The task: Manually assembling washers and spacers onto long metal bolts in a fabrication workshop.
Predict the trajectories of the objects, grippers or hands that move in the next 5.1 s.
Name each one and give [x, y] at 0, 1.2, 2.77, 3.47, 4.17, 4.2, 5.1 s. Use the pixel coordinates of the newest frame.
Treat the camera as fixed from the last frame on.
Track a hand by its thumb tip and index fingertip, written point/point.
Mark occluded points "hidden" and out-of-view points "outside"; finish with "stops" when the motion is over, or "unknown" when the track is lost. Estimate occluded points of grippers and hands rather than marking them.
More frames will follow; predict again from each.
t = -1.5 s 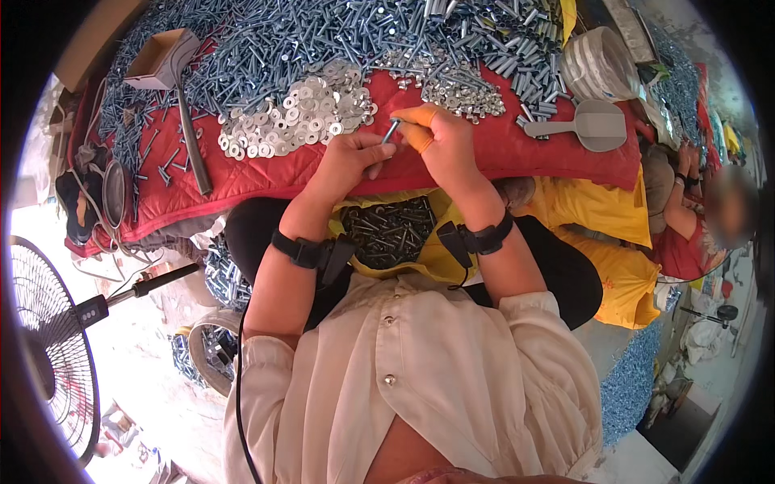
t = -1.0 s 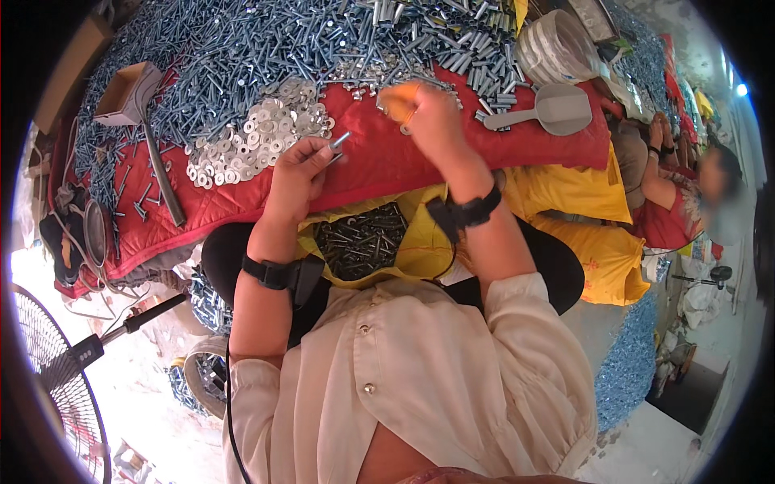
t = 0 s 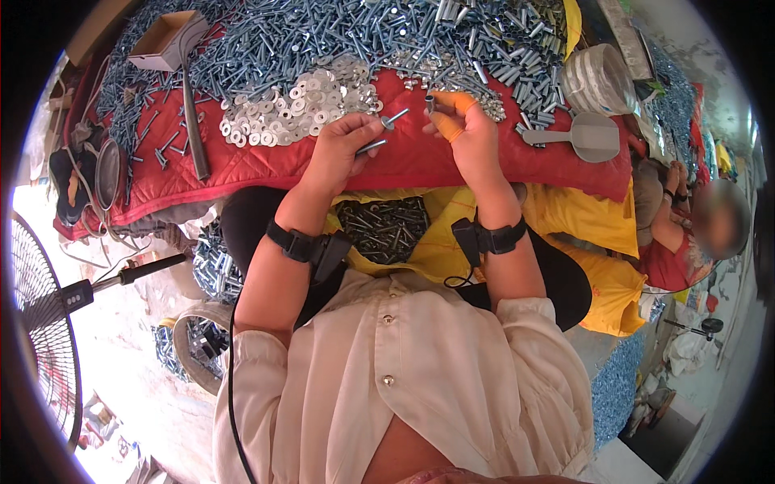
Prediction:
long steel bolt: [396, 117] [399, 132] [404, 140] [401, 146] hidden hidden hidden
long steel bolt: [373, 145] [382, 159] [381, 167] [375, 172] [341, 107] [341, 106] [354, 102]
metal spacer sleeve: [430, 104] [398, 132] [402, 140] [398, 148] hidden hidden hidden
left hand: [377, 121]/[382, 128] [390, 141]/[393, 138] [393, 145]/[397, 144] [393, 153]/[398, 153] [341, 113]/[351, 107] [335, 112]/[346, 105] [350, 112]/[357, 107]
right hand: [433, 116]/[432, 97] [414, 112]/[411, 106] [420, 136]/[424, 131] [500, 126]/[447, 138] [390, 120]/[395, 111] [380, 124]/[386, 116] [385, 116]/[394, 113]

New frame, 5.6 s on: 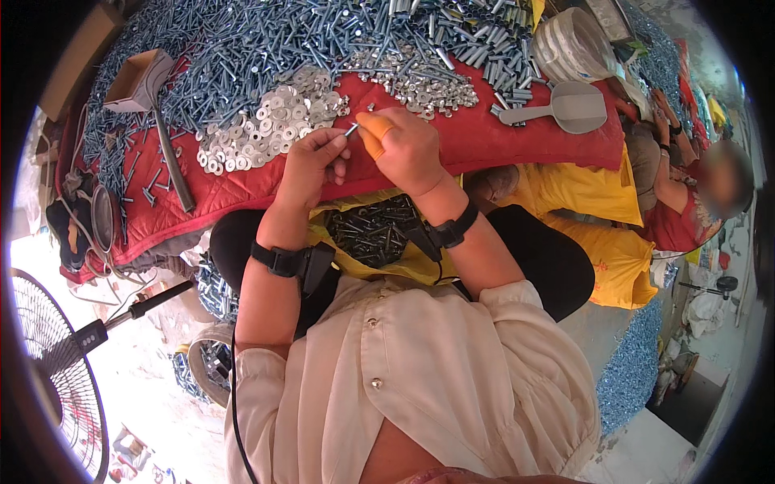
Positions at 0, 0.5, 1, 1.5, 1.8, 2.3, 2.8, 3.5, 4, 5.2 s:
long steel bolt: [350, 131] [339, 116] [361, 130] [359, 129] [352, 122] [363, 134] [359, 130] hidden hidden hidden
metal spacer sleeve: hidden [447, 52] [383, 122] [358, 129] [350, 122] [361, 134] [357, 131] hidden hidden hidden
small steel nut: hidden hidden hidden hidden [374, 105] [378, 127] [368, 124] hidden hidden hidden
bunch of steel bolts: hidden hidden hidden hidden hidden hidden hidden hidden [342, 87] [352, 100]
left hand: [342, 139]/[348, 138] [328, 127]/[332, 125] [348, 135]/[354, 133] [351, 139]/[358, 137] [343, 130]/[350, 130] [355, 140]/[360, 137] [350, 138]/[360, 133] [373, 145]/[377, 145] [340, 91]/[347, 102] [330, 81]/[358, 99]
right hand: [367, 128]/[363, 119] [450, 60]/[459, 55] [391, 128]/[386, 104] [366, 110]/[379, 95] [376, 112]/[370, 93] [379, 131]/[386, 127] [449, 102]/[385, 110] [438, 80]/[440, 73] [374, 74]/[378, 68] [365, 107]/[377, 101]

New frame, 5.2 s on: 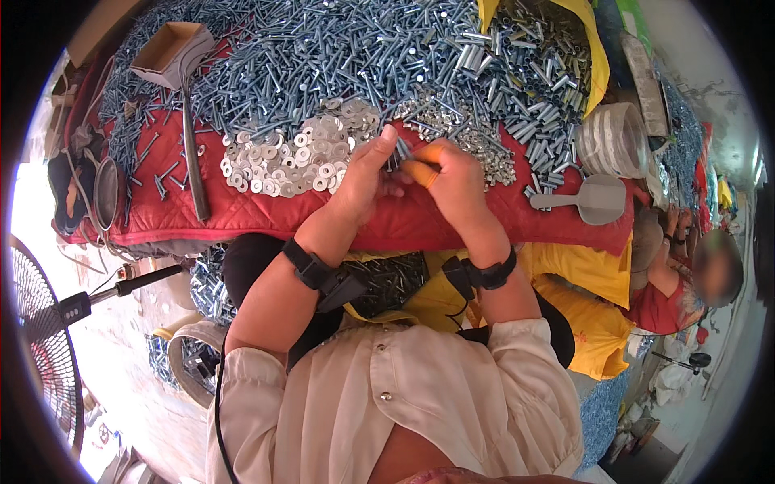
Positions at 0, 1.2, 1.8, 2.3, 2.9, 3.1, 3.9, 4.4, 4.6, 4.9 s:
bunch of steel bolts: [398, 151] [375, 156] [361, 140] [361, 141] [367, 142] [361, 138] [393, 174] [378, 172] [372, 175] [383, 180]
long steel bolt: hidden hidden hidden hidden [405, 194] [405, 194] [457, 176] [413, 168] [409, 170] [418, 184]
left hand: [383, 127]/[404, 150] [382, 133]/[389, 150] [389, 133]/[386, 150] [372, 126]/[395, 138] [387, 132]/[397, 145] [382, 134]/[389, 148] [412, 168]/[416, 187] [400, 177]/[401, 186] [395, 180]/[395, 188] [405, 189]/[404, 192]
right hand: [411, 163]/[423, 159] [394, 192]/[405, 184] [450, 107]/[459, 104] [460, 117]/[463, 106] [432, 116]/[423, 107] [446, 129]/[440, 105] [450, 179]/[456, 172] [460, 173]/[465, 162] [469, 165]/[471, 153] [432, 184]/[432, 174]

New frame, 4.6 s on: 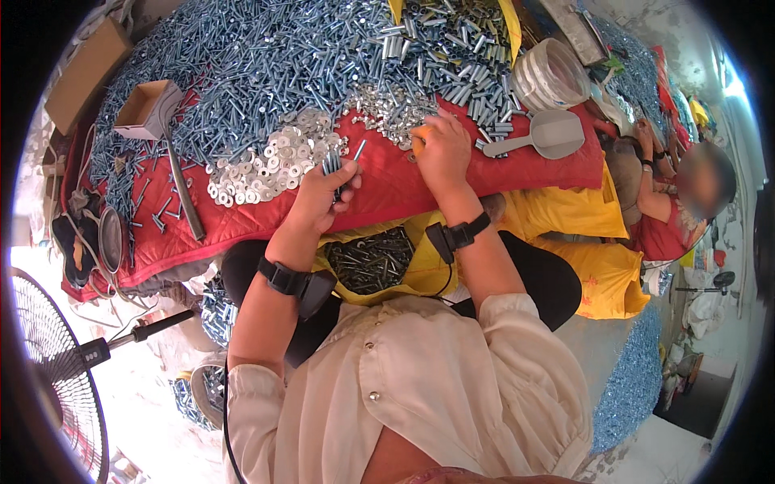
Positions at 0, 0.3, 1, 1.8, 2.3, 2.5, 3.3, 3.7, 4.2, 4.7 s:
bunch of steel bolts: [332, 166] [343, 169] [331, 163] [343, 166] [360, 183] [343, 171] [337, 166] [341, 166] [347, 170] [348, 170]
long steel bolt: [360, 151] [373, 162] [358, 149] [376, 159] [390, 189] [371, 167] [364, 158] [367, 159] [373, 170] [377, 172]
metal spacer sleeve: hidden hidden [424, 72] [398, 140] [391, 189] [371, 168] [364, 159] [368, 160] [375, 169] [379, 172]
left hand: [352, 164]/[355, 172] [364, 171]/[365, 174] [352, 159]/[351, 162] [363, 165]/[364, 170] [378, 184]/[377, 196] [363, 170]/[367, 180] [354, 161]/[359, 169] [357, 161]/[359, 170] [368, 171]/[368, 174] [369, 174]/[370, 178]
right hand: [417, 138]/[415, 126] [385, 159]/[383, 151] [423, 83]/[435, 73] [403, 137]/[402, 125] [396, 176]/[397, 176] [396, 143]/[397, 136] [399, 134]/[398, 129] [392, 146]/[388, 137] [385, 167]/[390, 160] [387, 171]/[390, 160]

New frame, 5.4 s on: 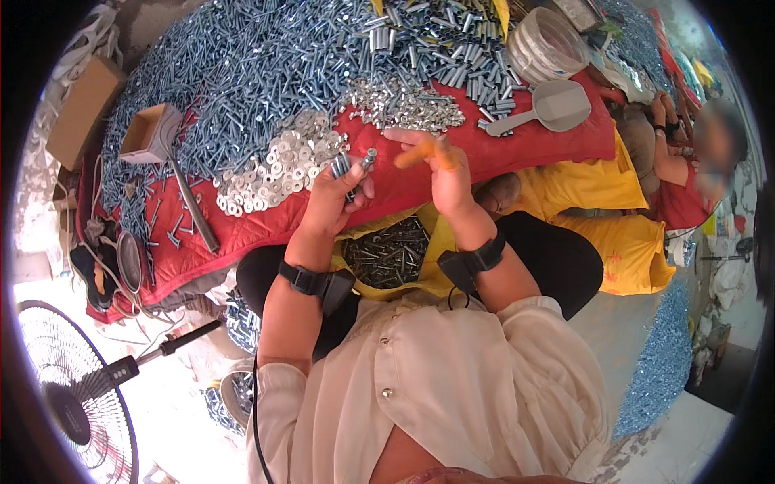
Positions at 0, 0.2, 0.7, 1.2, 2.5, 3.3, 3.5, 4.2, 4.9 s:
bunch of steel bolts: [340, 168] [336, 167] [355, 176] [357, 179] [335, 163] [352, 168] [350, 167] stops
long steel bolt: hidden hidden hidden [370, 176] [361, 145] [376, 167] [373, 163] [369, 155] [372, 154]
metal spacer sleeve: hidden hidden hidden hidden [449, 86] [386, 159] [384, 157] [368, 157] [371, 155]
left hand: [361, 164]/[368, 169] [354, 164]/[363, 167] [373, 181]/[384, 179] [375, 186]/[374, 192] [353, 159]/[360, 161] [373, 171]/[376, 166] [371, 166]/[374, 160] [363, 165]/[368, 176] [363, 161]/[369, 169]
right hand: [446, 136]/[395, 139] [436, 142]/[375, 149] [410, 148]/[415, 143] [379, 175]/[377, 164] [446, 80]/[451, 82] [398, 155]/[394, 145] [390, 157]/[386, 146] [398, 132]/[406, 124] [388, 145]/[384, 132]

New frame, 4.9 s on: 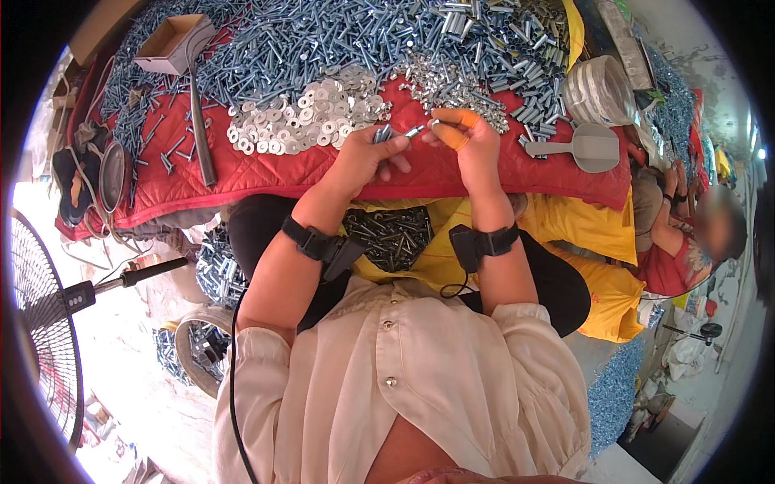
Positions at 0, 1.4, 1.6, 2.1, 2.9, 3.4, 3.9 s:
bunch of steel bolts: [381, 136] [400, 163] [386, 148] [372, 125] [379, 141] [369, 127] [371, 127]
long steel bolt: hidden hidden hidden [395, 128] [408, 139] [405, 122] [409, 122]
left hand: [403, 136]/[404, 146] [421, 187]/[421, 188] [407, 163]/[405, 167] [393, 134]/[399, 136] [404, 148]/[405, 147] [397, 131]/[397, 135] [397, 129]/[395, 134]
right hand: [434, 129]/[433, 115] [419, 170]/[423, 160] [432, 152]/[433, 144] [439, 122]/[441, 114] [415, 138]/[420, 130] [514, 99]/[514, 99] [453, 121]/[441, 109]

